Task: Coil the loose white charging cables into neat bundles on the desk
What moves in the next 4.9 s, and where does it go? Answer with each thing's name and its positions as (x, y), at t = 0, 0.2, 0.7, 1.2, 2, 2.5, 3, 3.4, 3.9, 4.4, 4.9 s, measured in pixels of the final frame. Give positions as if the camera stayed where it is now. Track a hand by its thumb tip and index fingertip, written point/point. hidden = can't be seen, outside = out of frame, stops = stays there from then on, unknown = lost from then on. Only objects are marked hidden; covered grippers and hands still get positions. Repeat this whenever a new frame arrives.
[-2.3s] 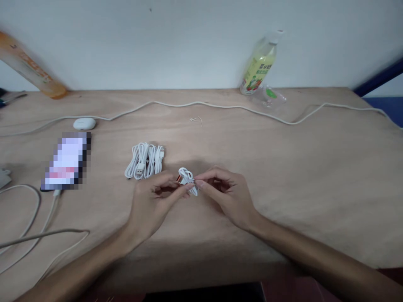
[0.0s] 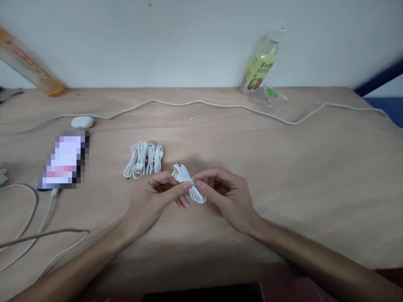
coiled white charging cable: (190, 183) (190, 183) (191, 186) (191, 186) (189, 175) (196, 175) (198, 176) (198, 176) (199, 172) (199, 181) (199, 190)
left hand: (197, 187)/(191, 192) (196, 186)/(190, 192) (194, 185)/(186, 196) (194, 185)/(187, 196) (191, 182)/(188, 171) (191, 180)/(192, 167) (188, 182)/(188, 171) (190, 183)/(191, 172) (187, 174)/(183, 161) (186, 177)/(190, 165) (186, 180)/(195, 170)
right hand: (195, 183)/(193, 182) (195, 184)/(192, 181) (196, 187)/(191, 183) (197, 187)/(192, 189) (195, 181)/(195, 174) (202, 174)/(195, 171) (201, 169)/(197, 174) (201, 170)/(196, 173) (202, 170)/(200, 173) (198, 179)/(193, 175) (189, 193)/(198, 187)

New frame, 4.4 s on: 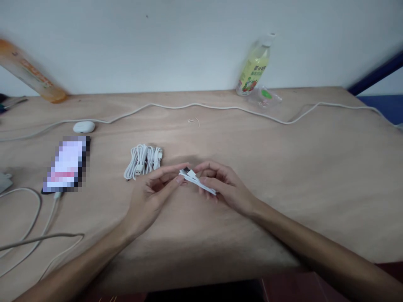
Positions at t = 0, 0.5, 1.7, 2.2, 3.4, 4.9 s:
coiled white charging cable: (197, 181) (197, 189) (235, 156) (235, 157) (235, 152) (238, 154)
left hand: (185, 177)/(188, 166) (184, 180)/(193, 170) (191, 192)/(206, 180) stops
right hand: (195, 179)/(191, 176) (187, 193)/(197, 187) (232, 157)/(234, 158) (232, 155)/(234, 157) (234, 156)/(238, 153) (234, 152)/(238, 150)

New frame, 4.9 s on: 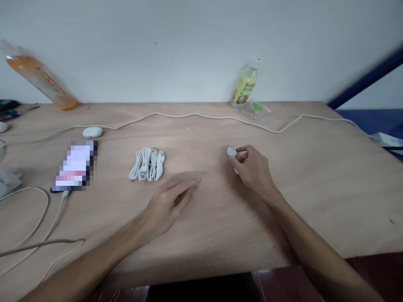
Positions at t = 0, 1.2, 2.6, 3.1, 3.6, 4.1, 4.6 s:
left hand: (191, 192)/(204, 180) (193, 191)/(204, 181) (194, 191)/(204, 182) (192, 193)/(206, 184) (150, 158)/(142, 145) (147, 160)/(143, 153) (160, 161)/(155, 161)

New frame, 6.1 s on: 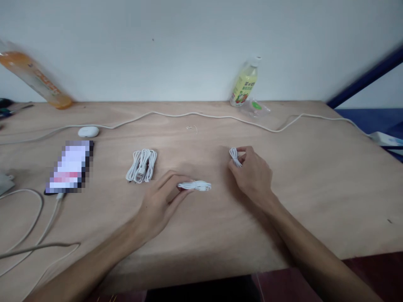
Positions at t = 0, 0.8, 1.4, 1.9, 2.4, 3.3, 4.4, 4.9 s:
coiled white charging cable: (195, 185) (193, 184) (191, 180) (189, 179) (188, 179) (191, 184) stops
left hand: (189, 188)/(195, 183) (193, 190)/(190, 180) (194, 186)/(199, 184) (190, 177)/(197, 174) (189, 178)/(197, 176) (192, 183)/(197, 180) (193, 185)/(195, 185) (192, 185)/(193, 184)
right hand: (232, 161)/(234, 153) (205, 177)/(203, 179) (193, 190)/(196, 191) (200, 183)/(199, 186) (198, 186)/(196, 186) (194, 187)/(193, 187) (195, 187)/(195, 192) (194, 187)/(196, 192)

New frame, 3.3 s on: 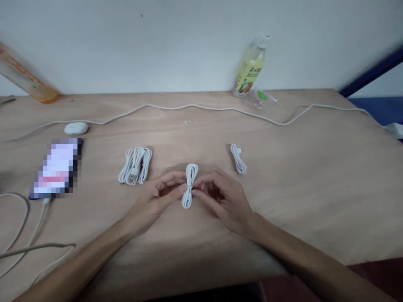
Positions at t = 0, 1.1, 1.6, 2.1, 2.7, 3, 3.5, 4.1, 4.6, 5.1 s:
left hand: (190, 186)/(196, 181) (191, 188)/(194, 187) (190, 189)/(192, 187) (192, 187)/(188, 186) (188, 188)/(183, 184) (189, 190)/(184, 186) (190, 191)/(189, 187) stops

